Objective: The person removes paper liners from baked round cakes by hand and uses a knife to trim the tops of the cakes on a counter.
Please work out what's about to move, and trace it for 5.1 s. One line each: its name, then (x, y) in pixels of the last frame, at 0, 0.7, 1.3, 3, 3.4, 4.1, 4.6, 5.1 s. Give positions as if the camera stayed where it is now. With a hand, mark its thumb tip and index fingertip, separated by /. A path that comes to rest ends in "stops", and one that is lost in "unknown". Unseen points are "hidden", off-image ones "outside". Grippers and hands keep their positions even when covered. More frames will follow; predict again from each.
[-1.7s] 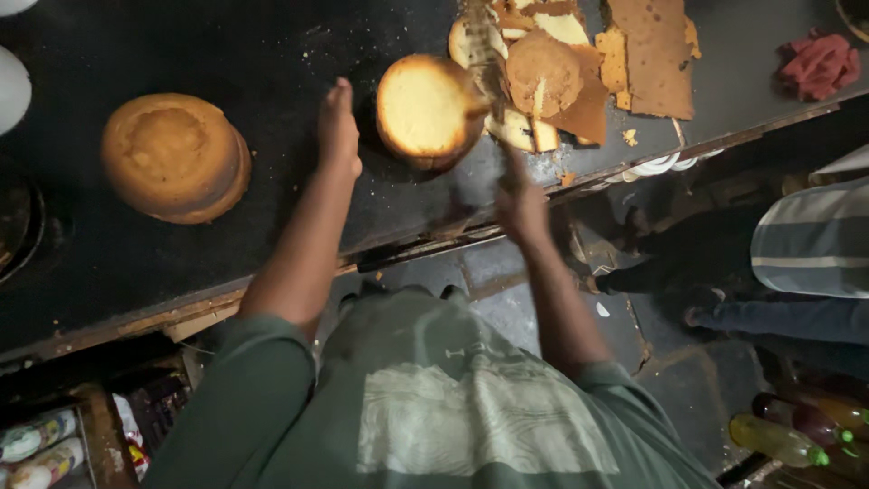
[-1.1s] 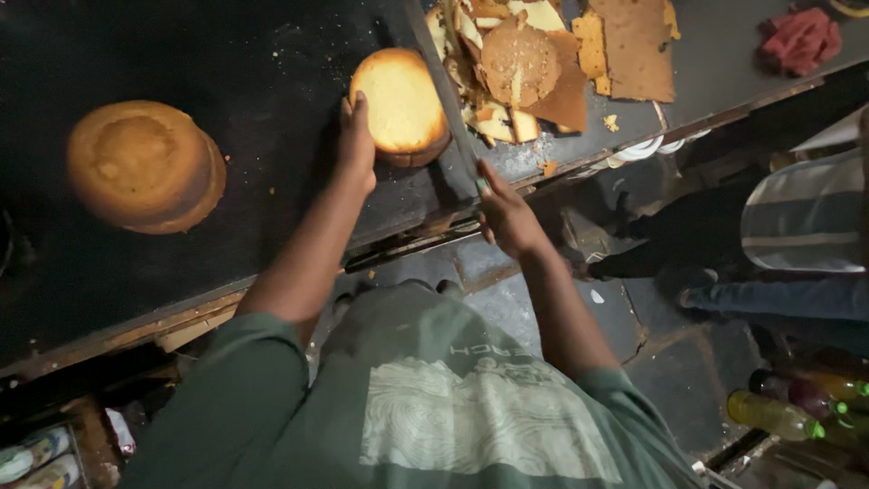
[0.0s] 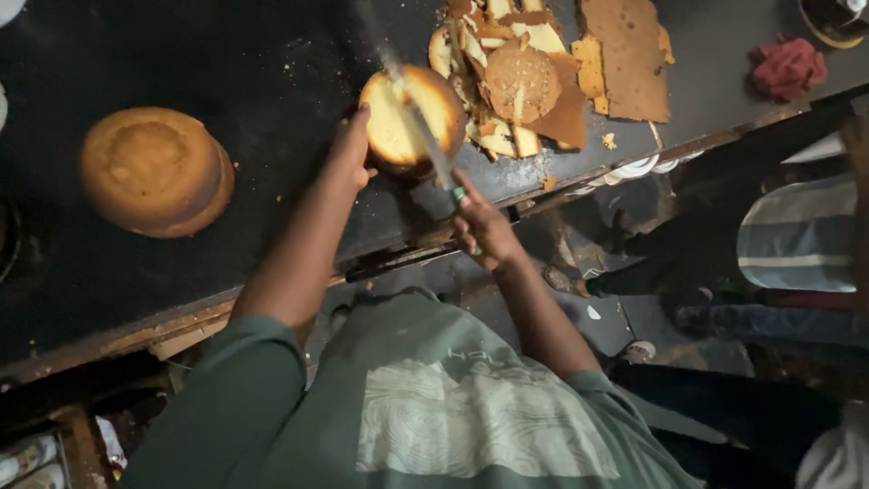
long knife with green handle: (418, 122) (560, 144) (459, 146) (314, 217) (482, 129) (461, 152) (457, 159) (459, 173)
round sponge cake: (411, 120) (319, 117) (319, 117) hidden (222, 98) (383, 143) (386, 127) (383, 118)
left hand: (363, 102)/(364, 113) (407, 178)/(400, 177) (275, 136)/(271, 140) unknown
right hand: (468, 203)/(461, 177) (571, 265)/(578, 235) (485, 244)/(477, 224) (354, 268)/(342, 236) (493, 227)/(496, 192) (488, 253)/(487, 223) (485, 255)/(484, 226) (489, 275)/(489, 245)

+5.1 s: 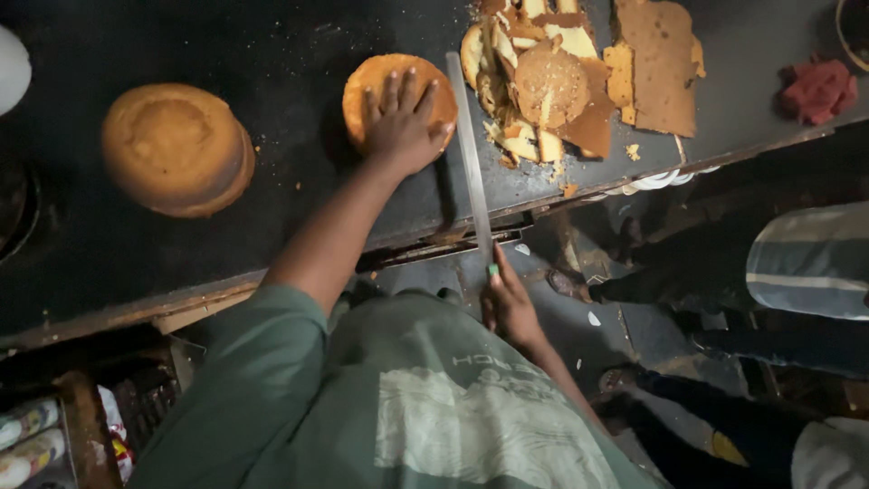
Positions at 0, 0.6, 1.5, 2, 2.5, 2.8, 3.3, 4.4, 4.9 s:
long knife with green handle: (472, 170) (458, 168) (434, 156) (434, 141) (427, 148) (413, 142) (405, 177) (478, 128) (476, 127)
round sponge cake: (399, 109) (401, 108) (402, 108) (401, 110) (404, 111) (403, 114) (406, 124) (401, 117) (444, 126)
thin golden cake slice: hidden hidden hidden hidden hidden hidden (402, 122) (561, 83) (574, 109)
left hand: (448, 124)/(433, 79) (442, 122)/(433, 80) (441, 118)/(432, 80) (342, 79)/(334, 65) (334, 74)/(373, 82) (324, 75)/(363, 90) (323, 83)/(359, 100) (315, 110)/(327, 112) (403, 160)/(393, 156)
right hand: (495, 277)/(497, 246) (476, 270)/(479, 237) (456, 240)/(459, 207) (456, 220)/(456, 189) (452, 238)/(452, 206) (446, 236)/(445, 204) (448, 265)/(444, 233) (501, 236)/(500, 207) (493, 230)/(495, 201)

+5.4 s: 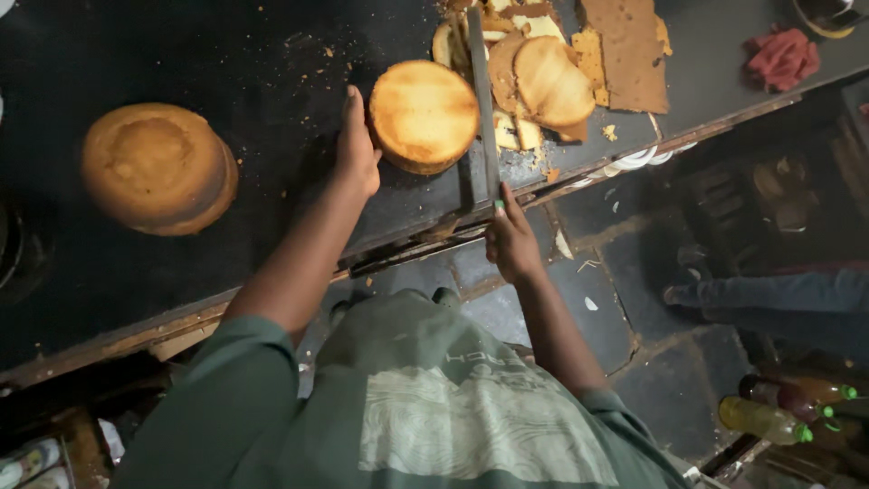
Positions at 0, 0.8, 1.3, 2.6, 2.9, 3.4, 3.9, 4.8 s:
long knife with green handle: (486, 115) (480, 110) (474, 155) (387, 136) (436, 152) (520, 163) (537, 157) (449, 120)
round sponge cake: (424, 117) (422, 120) (420, 125) (422, 118) (421, 121) (460, 98) (409, 93) (132, 265)
left hand: (349, 93)/(353, 94) (352, 94)/(359, 98) (351, 92)/(381, 103) (336, 94)/(339, 80) (335, 101)/(339, 89) (483, 89)/(427, 57) (381, 86)/(370, 64) (78, 312)/(84, 264)
right hand: (499, 214)/(504, 188) (499, 213)/(500, 185) (497, 254)/(497, 227) (437, 234)/(432, 205) (473, 240)/(467, 213) (500, 244)/(517, 207) (494, 259)/(513, 228) (456, 220)/(461, 187)

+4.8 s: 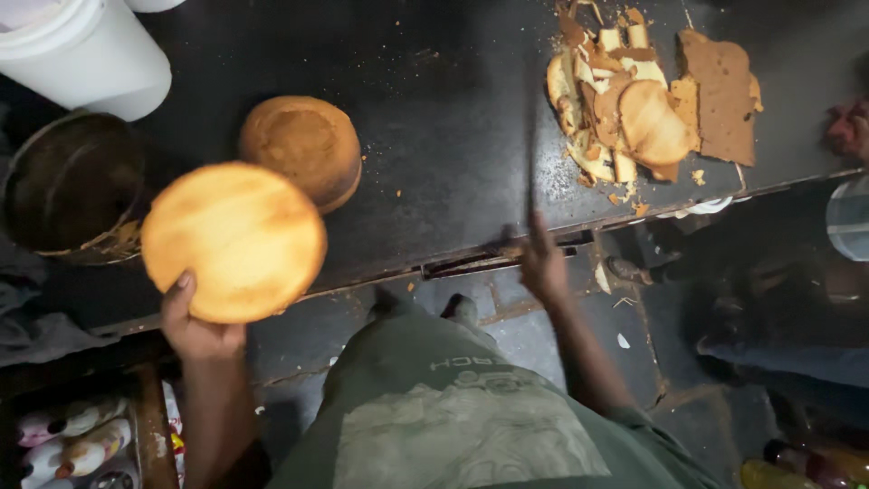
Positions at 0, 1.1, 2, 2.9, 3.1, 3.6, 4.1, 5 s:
long knife with green handle: (530, 143) (484, 174) (583, 188) (560, 172) (565, 171) (578, 147) (579, 180) (550, 171)
round sponge cake: (234, 242) (344, 112) (378, 49) stops
round sponge cake: (301, 149) hidden (307, 153) (498, 145) (512, 139) (524, 142) stops
left hand: (185, 279)/(192, 235) (299, 133)/(302, 100) (276, 133)/(227, 136) (475, 135)/(436, 108) (498, 137)/(458, 103) (553, 140)/(542, 97) stops
right hand: (522, 240)/(530, 209) (511, 264)/(511, 229) (601, 288)/(602, 257) (578, 275)/(575, 248) (575, 273)/(576, 241) (578, 244)/(583, 214) (582, 281)/(583, 247) (563, 262)/(563, 228)

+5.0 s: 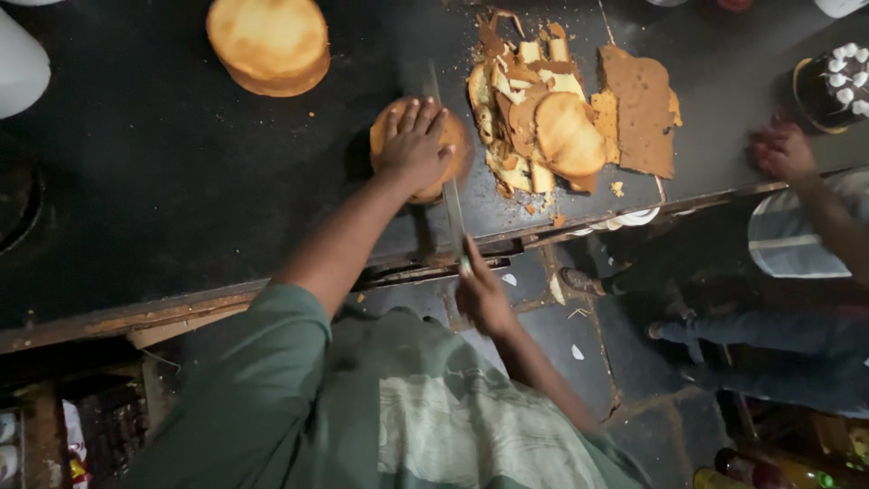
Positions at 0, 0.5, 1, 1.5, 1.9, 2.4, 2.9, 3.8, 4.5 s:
long knife with green handle: (449, 179) (435, 176) (421, 181) (420, 206) (402, 194) (467, 209) (480, 195) (476, 185) (508, 206)
round sponge cake: (420, 148) (422, 152) (421, 153) (424, 153) (422, 154) (413, 159) (418, 157) (351, 116) (351, 116)
domed brown cake crust slice: hidden hidden hidden hidden (421, 149) (433, 133) (571, 62) stops
left hand: (451, 147)/(442, 107) (452, 150)/(443, 111) (454, 148)/(444, 109) (456, 146)/(446, 108) (454, 145)/(444, 108) (363, 60)/(351, 50) (404, 125)/(395, 134) (290, 93)/(281, 93) (422, 20)/outside
right hand: (463, 268)/(466, 235) (454, 256)/(456, 225) (447, 276)/(448, 241) (452, 295)/(450, 259) (444, 285)/(442, 251) (499, 297)/(490, 263) (489, 296)/(494, 266) (479, 296)/(488, 265) (494, 318)/(511, 285)

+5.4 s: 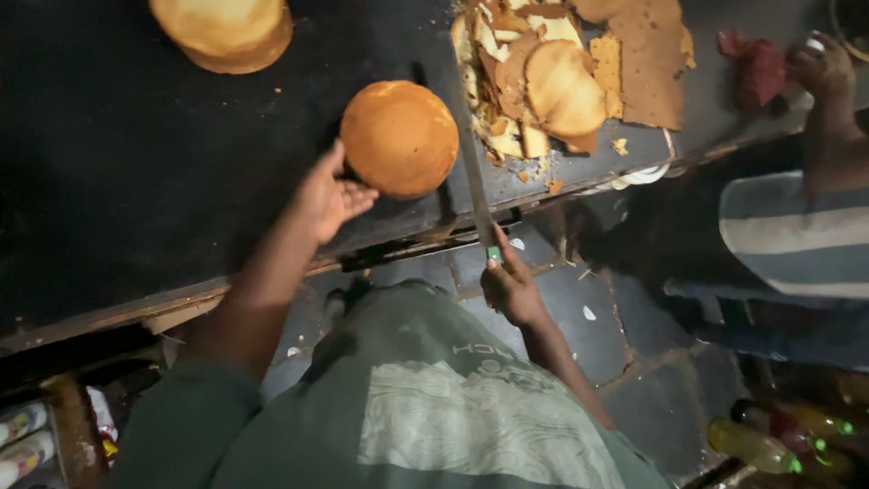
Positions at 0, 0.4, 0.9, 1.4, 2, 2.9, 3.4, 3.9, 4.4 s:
long knife with green handle: (471, 156) (468, 150) (466, 150) (475, 172) (466, 172) (441, 121) (440, 128) (428, 129) (412, 120)
round sponge cake: (399, 139) (386, 101) (399, 124) (404, 120) stops
left hand: (335, 149)/(348, 168) (340, 89)/(326, 69) (385, 109)/(340, 90) (440, 136)/(427, 86) (443, 141)/(430, 91) (381, 138)/(357, 95) (391, 148)/(366, 102) (394, 149)/(359, 99) (390, 143)/(351, 95)
right hand: (488, 263)/(493, 226) (489, 259)/(493, 222) (487, 256)/(490, 224) (492, 283)/(496, 247) (482, 283)/(485, 246) (464, 230)/(468, 195) (464, 234)/(466, 199) (460, 232)/(461, 197) (452, 224)/(449, 191)

